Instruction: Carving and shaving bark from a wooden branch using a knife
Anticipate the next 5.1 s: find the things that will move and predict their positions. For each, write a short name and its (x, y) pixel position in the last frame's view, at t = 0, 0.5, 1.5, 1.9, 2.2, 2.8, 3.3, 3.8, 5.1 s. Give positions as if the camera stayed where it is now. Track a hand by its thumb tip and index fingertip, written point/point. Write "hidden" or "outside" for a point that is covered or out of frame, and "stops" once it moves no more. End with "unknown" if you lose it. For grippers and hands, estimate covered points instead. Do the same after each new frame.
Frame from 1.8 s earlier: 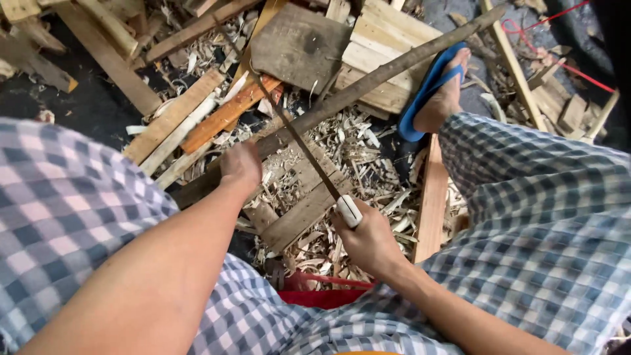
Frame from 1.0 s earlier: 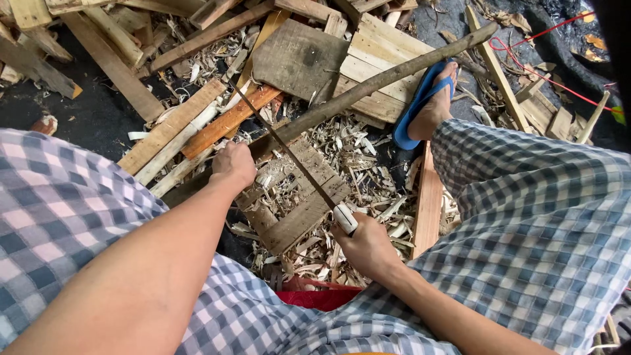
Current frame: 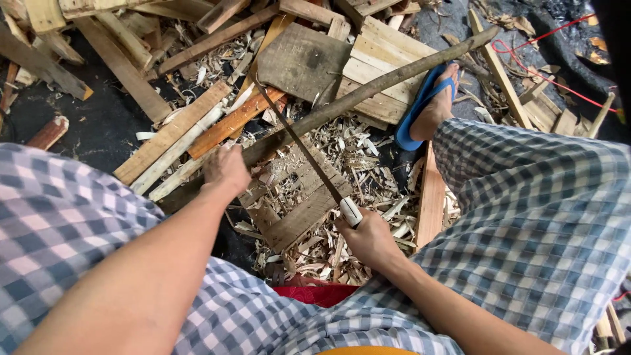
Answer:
hand saw with white handle: (308, 155) (306, 150) (299, 165) (298, 168) (299, 166) (281, 148) (278, 137) (295, 156) (290, 159)
long bark-covered branch: (340, 106) (325, 116) (337, 104) (335, 100) (335, 97) (343, 95) (349, 96) (340, 96) (348, 99)
left hand: (243, 175)/(237, 155) (236, 177)/(232, 151) (236, 151)/(237, 148) (246, 157)/(244, 160) (246, 157)/(242, 157) (249, 161)/(247, 161) (252, 163)/(251, 162) (255, 159)/(250, 157) (256, 166)/(252, 160)
right hand: (335, 228)/(342, 229) (335, 224)/(342, 223) (325, 229)/(333, 227) (332, 228)/(337, 226) (338, 235)/(341, 234) (303, 205)/(314, 204) (305, 185)/(319, 175) (336, 227)/(340, 227) (322, 230)/(331, 231)

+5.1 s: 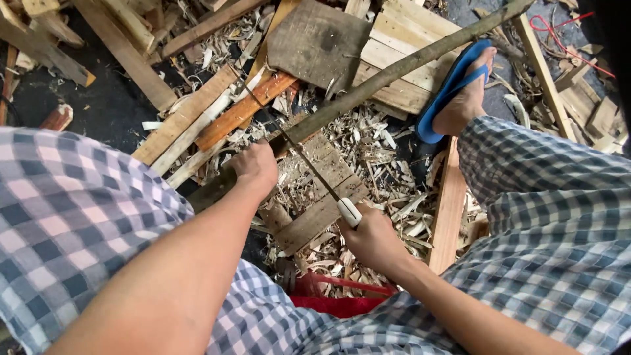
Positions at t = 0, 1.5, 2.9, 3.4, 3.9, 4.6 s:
hand saw with white handle: (301, 155) (298, 152) (290, 133) (292, 143) (296, 153) (290, 145)
right hand: (332, 227)/(340, 228) (327, 218)/(334, 214) (310, 184)/(322, 187) (318, 194)/(325, 195) (318, 210)/(328, 208) (307, 199)/(315, 203)

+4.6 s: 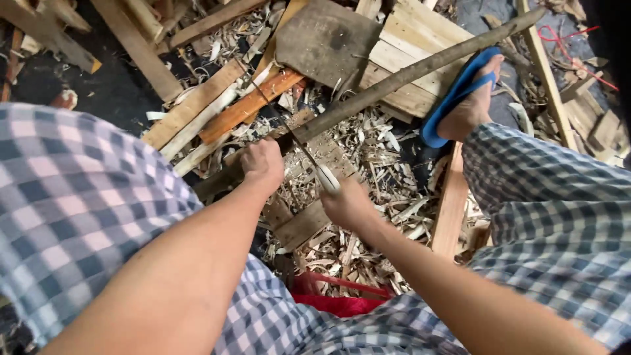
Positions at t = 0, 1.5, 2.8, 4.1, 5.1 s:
hand saw with white handle: (298, 141) (318, 162) (314, 159) (310, 154) (300, 141)
long bark-covered branch: (370, 96) (338, 95) (353, 93) (366, 93) (369, 95)
right hand: (312, 195)/(320, 200) (359, 233)/(359, 233) (353, 228)/(352, 227) (339, 233)/(348, 234) (321, 203)/(326, 205)

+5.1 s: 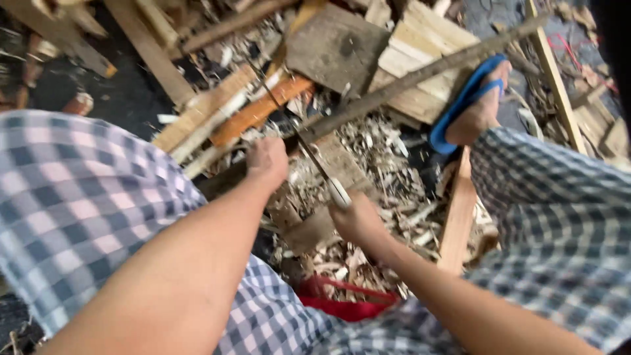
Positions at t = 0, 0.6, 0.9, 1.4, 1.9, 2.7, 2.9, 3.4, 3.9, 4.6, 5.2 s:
hand saw with white handle: (304, 145) (324, 179) (293, 130) (295, 140) (295, 141) (319, 167) (300, 140) (299, 138) (303, 148) (319, 151) (315, 164)
long bark-covered branch: (373, 100) (370, 101) (374, 96) (371, 94) (367, 96) (359, 99) (370, 95) (367, 96) (375, 102) (360, 101) (357, 99)
left hand: (275, 158)/(274, 161) (275, 159)/(276, 162) (275, 157)/(275, 159) (270, 158)/(271, 161) (277, 161)/(270, 161) (268, 153)/(269, 156) (274, 156)/(274, 158) (279, 157)/(272, 156) (274, 159)/(276, 162) (269, 153)/(263, 162) (261, 151)/(262, 153)
right hand: (324, 207)/(330, 209) (353, 246)/(360, 250) (316, 182)/(324, 187) (317, 191)/(325, 195) (321, 193)/(329, 193) (351, 245)/(359, 245) (324, 189)/(332, 191) (322, 193)/(329, 193) (323, 205)/(329, 206) (353, 234)/(358, 238) (356, 247)/(357, 247)

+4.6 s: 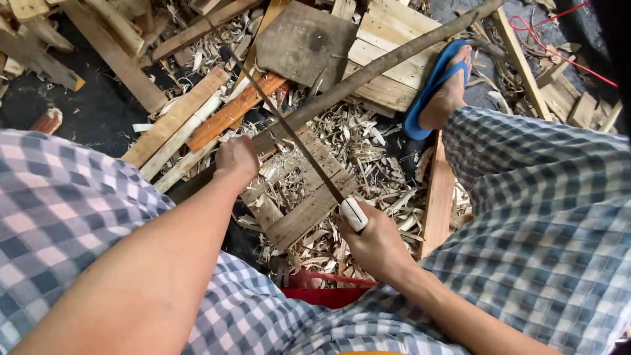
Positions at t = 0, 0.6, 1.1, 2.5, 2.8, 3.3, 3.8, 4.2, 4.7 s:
hand saw with white handle: (299, 144) (296, 158) (297, 156) (299, 169) (277, 138) (275, 139) (277, 145) (292, 156) (293, 161)
long bark-covered branch: (340, 91) (337, 89) (330, 88) (338, 86) (350, 87) (340, 88) (331, 90) (323, 96) (319, 96)
right hand: (338, 225)/(343, 228) (343, 238)/(344, 238) (327, 220)/(336, 222) (337, 240)/(345, 243) (302, 189)/(313, 187) (305, 191)/(316, 187) (309, 198)/(318, 195) (322, 211)/(333, 212) (328, 230)/(338, 218)

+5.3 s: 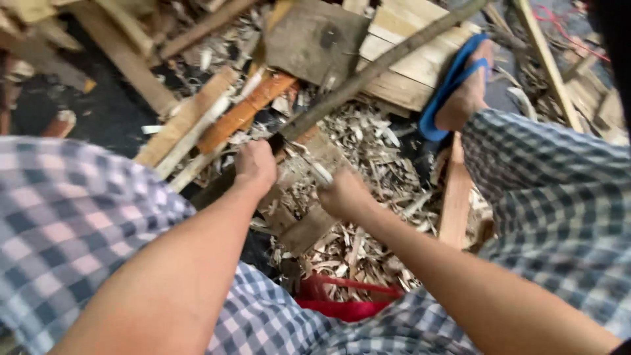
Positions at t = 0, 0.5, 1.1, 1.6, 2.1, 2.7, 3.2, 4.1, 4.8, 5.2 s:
hand saw with white handle: (290, 143) (293, 150) (288, 140) (308, 117) (303, 136) (299, 146) (301, 150) (305, 160) (302, 164) (279, 139)
long bark-covered branch: (343, 92) (343, 93) (349, 92) (331, 97) (336, 96) (331, 97) (322, 95) (322, 97) (316, 99) (326, 93)
left hand: (264, 155)/(260, 155) (262, 155)/(262, 157) (265, 157)/(265, 156) (257, 160)/(252, 154) (253, 165)/(252, 155) (250, 163)/(244, 150) (247, 156)/(247, 151) (251, 153)/(250, 153) (245, 152)/(244, 153) (248, 150)/(251, 154)
right hand: (321, 195)/(333, 193) (324, 196)/(334, 193) (317, 192)/(324, 193) (338, 196)/(343, 199) (344, 209)/(344, 210) (339, 222)/(341, 220) (342, 222)/(348, 209) (352, 226)/(355, 227) (338, 231)/(349, 232) (307, 193)/(315, 194)

